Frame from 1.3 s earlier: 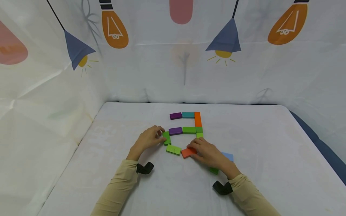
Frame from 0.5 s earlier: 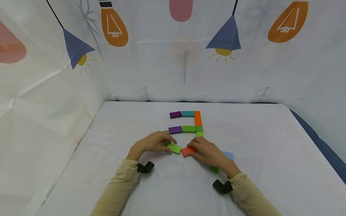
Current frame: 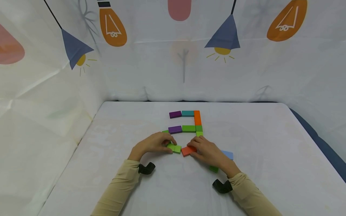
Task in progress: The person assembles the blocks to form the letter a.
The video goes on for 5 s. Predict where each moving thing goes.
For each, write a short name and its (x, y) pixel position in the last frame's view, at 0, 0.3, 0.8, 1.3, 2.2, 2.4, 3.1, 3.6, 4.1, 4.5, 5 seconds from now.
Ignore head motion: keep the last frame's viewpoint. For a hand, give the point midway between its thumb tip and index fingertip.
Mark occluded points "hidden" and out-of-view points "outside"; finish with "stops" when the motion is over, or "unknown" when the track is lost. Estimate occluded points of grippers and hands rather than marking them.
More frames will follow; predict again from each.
left hand: (174, 151) (175, 151) (175, 151) (175, 151) (175, 151) (175, 151) (175, 151) (176, 150) (179, 147) (184, 148) (187, 149)
right hand: (190, 153) (190, 153) (190, 153) (190, 153) (190, 153) (190, 153) (190, 154) (191, 153) (197, 154) (203, 161) (208, 165)

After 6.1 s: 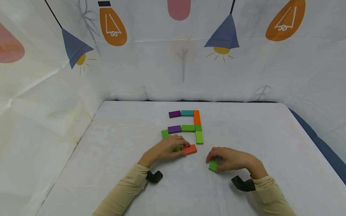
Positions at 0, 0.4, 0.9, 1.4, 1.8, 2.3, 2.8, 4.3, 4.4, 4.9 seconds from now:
small green square block: (214, 166) (214, 166) (213, 166) (213, 166) (212, 166) (210, 164) (207, 161) (205, 153) (204, 152) (204, 150)
right hand: (214, 169) (213, 171) (213, 171) (214, 171) (213, 170) (211, 168) (209, 164) (207, 156) (207, 156) (206, 153)

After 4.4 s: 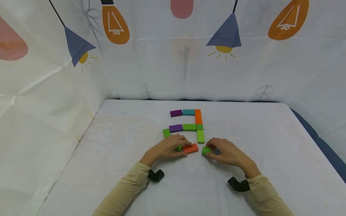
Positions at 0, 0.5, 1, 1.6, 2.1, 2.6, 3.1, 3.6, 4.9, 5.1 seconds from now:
right hand: (208, 155) (207, 152) (205, 151) (204, 150) (204, 151) (204, 150) (206, 150) (215, 150) (222, 154) (222, 154)

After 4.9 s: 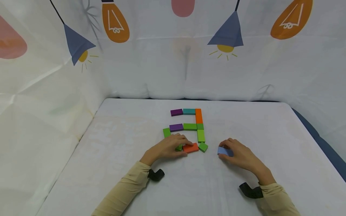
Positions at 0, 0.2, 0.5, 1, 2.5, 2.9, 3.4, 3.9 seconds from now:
light blue block: (225, 152) (225, 152) (225, 152) (224, 152) (212, 152) (212, 152) (212, 151) hidden
right hand: (222, 154) (222, 154) (223, 154) (221, 154) (210, 154) stops

